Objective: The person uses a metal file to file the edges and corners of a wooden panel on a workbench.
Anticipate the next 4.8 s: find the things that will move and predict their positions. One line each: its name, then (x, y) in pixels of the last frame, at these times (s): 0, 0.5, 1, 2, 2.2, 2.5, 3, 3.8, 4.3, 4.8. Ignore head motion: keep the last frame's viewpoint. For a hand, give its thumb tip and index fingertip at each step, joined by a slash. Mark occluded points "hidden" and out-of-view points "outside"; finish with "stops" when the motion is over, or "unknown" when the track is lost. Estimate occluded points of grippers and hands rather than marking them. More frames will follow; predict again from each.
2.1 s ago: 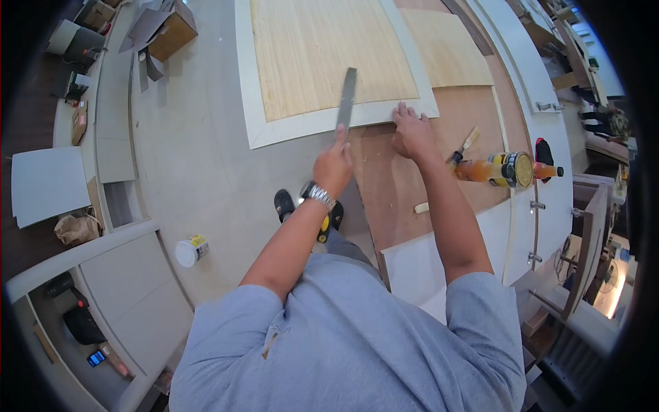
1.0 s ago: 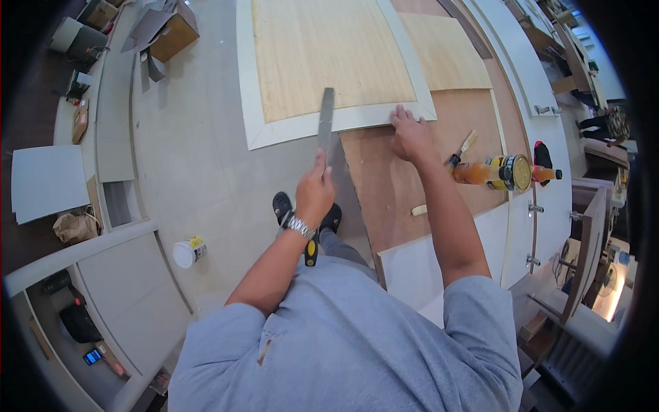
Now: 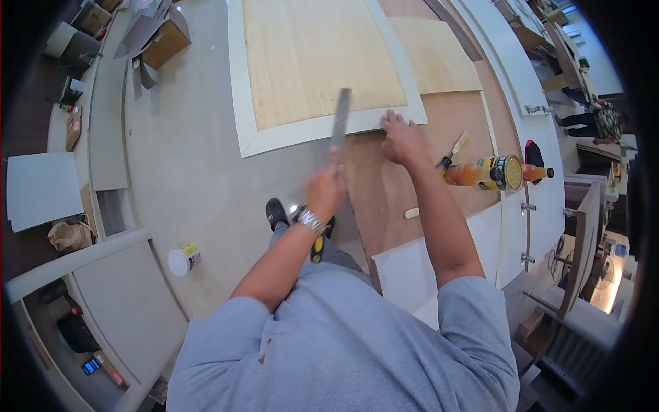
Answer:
metal file with black and yellow handle: (338, 139) (353, 133) (364, 119) (338, 134) (352, 124) (347, 145) (269, 170) (191, 209) (214, 165) (336, 206)
left hand: (341, 168)/(333, 149) (356, 163)/(350, 143) (363, 150)/(358, 129) (343, 162)/(335, 142) (349, 158)/(343, 136) (350, 172)/(345, 152) (270, 196)/(255, 172) (195, 232)/(181, 216) (203, 186)/(198, 160) (254, 193)/(262, 176)
right hand: (392, 139)/(386, 116) (393, 143)/(388, 117) (392, 143)/(388, 117) (394, 143)/(388, 116) (392, 141)/(387, 116) (393, 139)/(388, 115) (357, 154)/(352, 127) (240, 200)/(239, 169) (225, 186)/(228, 186) (338, 207)/(327, 207)

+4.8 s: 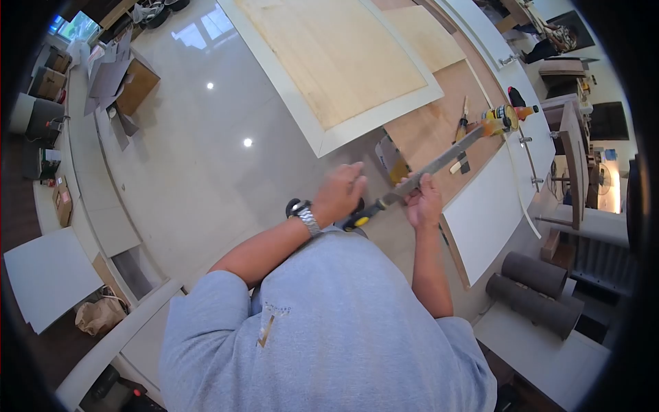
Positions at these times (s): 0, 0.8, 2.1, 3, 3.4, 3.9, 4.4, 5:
metal file with black and yellow handle: (424, 173) (429, 163) (386, 130) (384, 150) (386, 148) (388, 140) (396, 114) (401, 130)
wooden panel with white border: (327, 57) (327, 57) (297, 48) (302, 43) stops
left hand: (363, 181)/(360, 166) (318, 146)/(304, 145) (285, 143)/(279, 143) (292, 142)/(286, 140) stops
right hand: (426, 173)/(417, 177) (425, 172)/(433, 160) (386, 152)/(388, 137) (387, 169)/(387, 154) (388, 167)/(390, 152) (390, 161)/(391, 147) (398, 137)/(401, 122) (402, 150)/(405, 136)

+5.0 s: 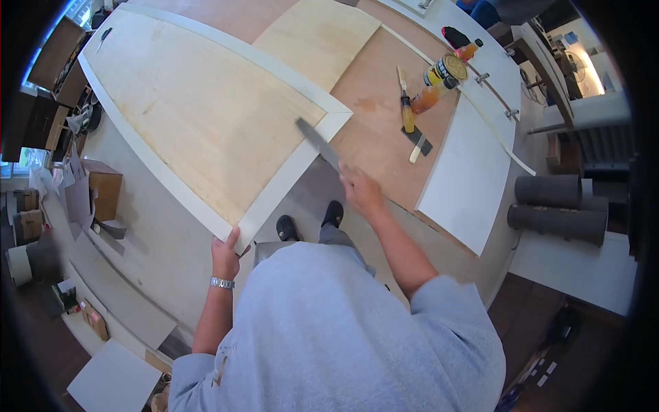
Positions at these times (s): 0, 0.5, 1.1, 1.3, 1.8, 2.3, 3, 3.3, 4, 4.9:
metal file with black and yellow handle: (332, 158) (338, 165) (332, 122) (337, 162) (323, 147) (323, 127) (309, 171) (316, 184) (308, 174) (303, 188)
right hand: (342, 178)/(339, 162) (347, 185)/(343, 169) (342, 145)/(339, 128) (346, 184)/(342, 168) (333, 170)/(331, 153) (330, 147)/(328, 133) (320, 195)/(317, 179) (324, 206)/(321, 190) (319, 198)/(316, 182) (315, 215)/(309, 197)

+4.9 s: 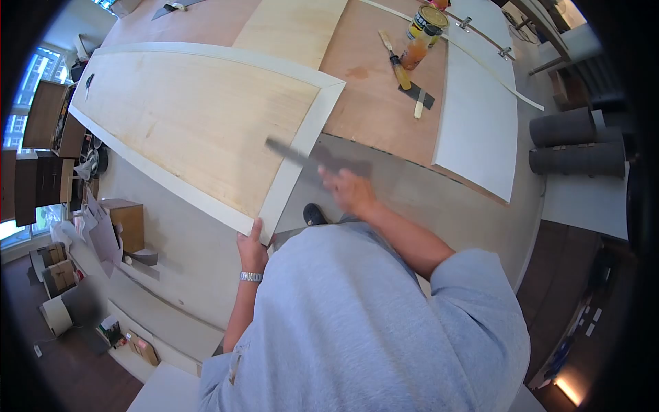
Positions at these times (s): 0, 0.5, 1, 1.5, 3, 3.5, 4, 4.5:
metal file with black and yellow handle: (311, 165) (348, 104) (381, 93) (385, 107) (385, 107) (388, 108) (398, 115) (348, 164)
wooden panel with white border: (196, 118) (195, 118) (199, 113) (207, 119) (180, 115) (202, 99) (202, 99) (198, 119)
left hand: (259, 219)/(255, 216) (259, 220)/(254, 217) (257, 219)/(254, 218) (253, 216)/(252, 218) (250, 221)/(250, 221) (265, 197)/(268, 200) (260, 199)/(267, 198) (243, 229)/(251, 227)
right hand: (330, 189)/(321, 174) (355, 122)/(357, 106) (380, 107)/(389, 96) (315, 177)/(306, 148) (342, 145)/(346, 143) (385, 117)/(394, 106) (394, 124)/(401, 116) (355, 182)/(359, 158)

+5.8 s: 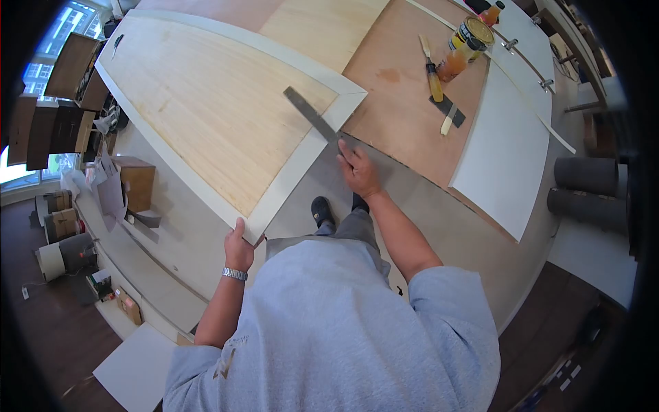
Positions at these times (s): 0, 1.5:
metal file with black and yellow handle: (329, 134) (320, 175)
left hand: (238, 219)/(249, 218) (246, 208)/(258, 206)
right hand: (340, 159)/(339, 141) (325, 195)/(326, 178)

